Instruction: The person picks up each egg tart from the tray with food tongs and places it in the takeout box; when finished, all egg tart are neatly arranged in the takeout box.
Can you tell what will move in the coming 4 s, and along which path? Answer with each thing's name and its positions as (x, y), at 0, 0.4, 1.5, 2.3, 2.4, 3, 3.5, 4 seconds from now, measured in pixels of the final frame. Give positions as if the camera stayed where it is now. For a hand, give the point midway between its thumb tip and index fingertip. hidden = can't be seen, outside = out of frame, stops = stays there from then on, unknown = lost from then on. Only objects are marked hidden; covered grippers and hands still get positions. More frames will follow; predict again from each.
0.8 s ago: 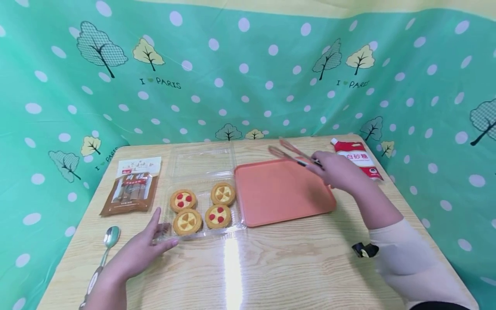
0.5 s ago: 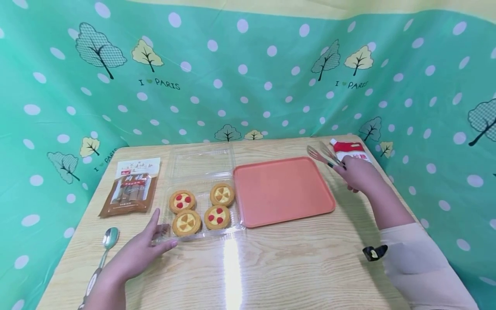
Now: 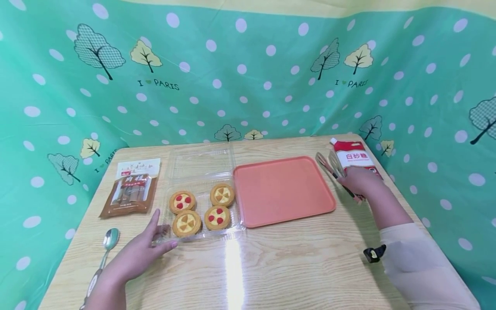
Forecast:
metal food tongs: (339, 176) (337, 183) stops
clear plastic takeout box: (202, 199) (202, 199) (202, 199) (202, 199) (201, 199) (201, 197) (200, 208) (201, 209)
left hand: (163, 225) (163, 224) (142, 183) (161, 187) (161, 187) (159, 185) (157, 186) (158, 190)
right hand: (341, 184) (338, 192) (293, 154) (230, 176) (230, 176) (230, 176) (232, 177) (231, 186)

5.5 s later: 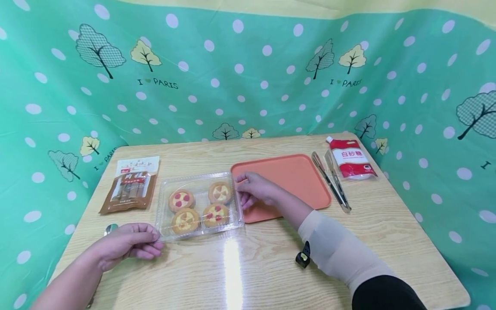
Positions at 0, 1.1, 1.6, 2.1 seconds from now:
right hand: (232, 188) (234, 229) stops

